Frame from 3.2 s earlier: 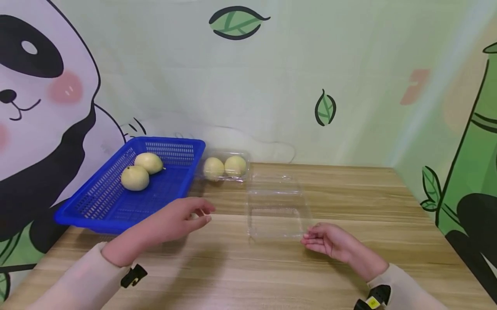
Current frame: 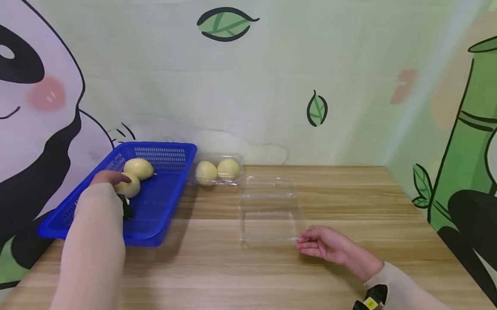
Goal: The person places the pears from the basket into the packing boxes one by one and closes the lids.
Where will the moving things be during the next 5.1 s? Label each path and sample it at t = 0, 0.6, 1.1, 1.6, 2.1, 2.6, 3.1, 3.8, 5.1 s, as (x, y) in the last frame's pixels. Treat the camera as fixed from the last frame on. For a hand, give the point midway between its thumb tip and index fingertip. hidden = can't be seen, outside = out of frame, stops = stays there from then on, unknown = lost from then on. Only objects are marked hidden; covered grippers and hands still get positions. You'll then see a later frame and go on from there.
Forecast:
yellow pear: (128, 185) (130, 185) (131, 184) (130, 183) (131, 170) (135, 158) (137, 152) (149, 138) (195, 138)

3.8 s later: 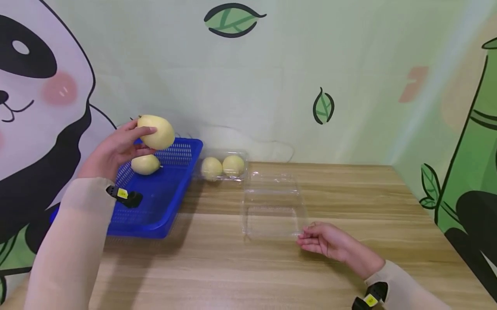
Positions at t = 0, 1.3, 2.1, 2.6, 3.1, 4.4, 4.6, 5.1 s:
yellow pear: (156, 133) (200, 133) (234, 147) (253, 170) (267, 187) (285, 214) stops
left hand: (163, 127) (202, 128) (231, 142) (249, 160) (261, 178) (280, 202) (282, 203) (283, 205)

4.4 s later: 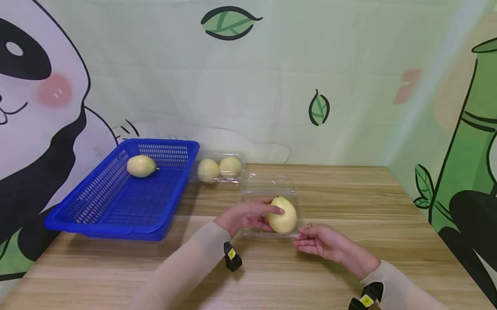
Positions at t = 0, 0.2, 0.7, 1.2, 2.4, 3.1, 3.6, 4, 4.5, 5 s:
yellow pear: (282, 215) (283, 216) (284, 218) (286, 218) (284, 214) (269, 220) stops
left hand: (277, 203) (279, 204) (280, 206) (279, 208) (269, 199) (263, 195) (255, 190) (238, 165) (211, 145) (182, 127)

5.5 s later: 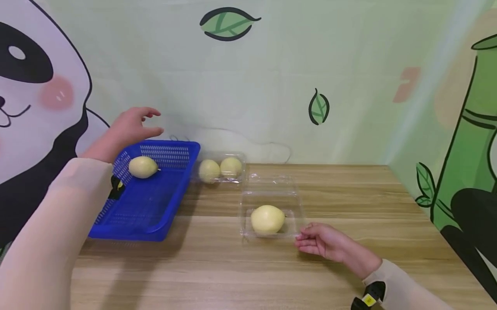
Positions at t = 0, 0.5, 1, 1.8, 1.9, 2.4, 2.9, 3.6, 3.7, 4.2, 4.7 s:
yellow pear: (143, 167) (143, 167) (143, 167) (150, 165) (151, 165) (154, 164) (153, 164) (154, 167) stops
left hand: (167, 126) (163, 136) (164, 153) (156, 163) (156, 163) (156, 164) (157, 167) (153, 167) stops

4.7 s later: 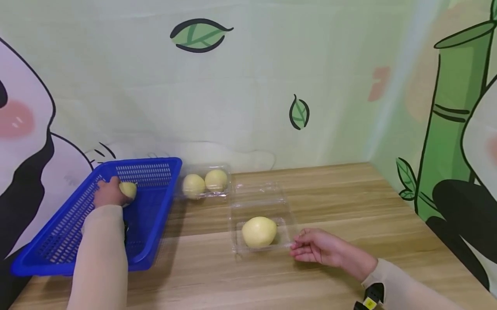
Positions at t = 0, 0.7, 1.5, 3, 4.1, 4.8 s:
yellow pear: (126, 192) (121, 180) (120, 158) (153, 168) (217, 193) (232, 212)
left hand: (132, 188) (127, 176) (123, 155) (152, 164) (210, 188) (226, 204)

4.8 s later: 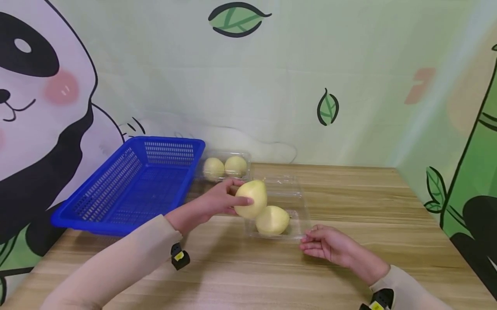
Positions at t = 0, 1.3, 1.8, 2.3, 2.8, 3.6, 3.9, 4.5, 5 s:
yellow pear: (251, 199) (260, 214) (263, 216) (263, 218) stops
left hand: (245, 191) (258, 204) (260, 208) (261, 212) (261, 208) (232, 194) (230, 204) (238, 218) (240, 218)
right hand: (298, 227) (298, 227) (297, 227) (297, 227) (297, 227) (310, 217) (315, 194) (308, 179) (298, 183)

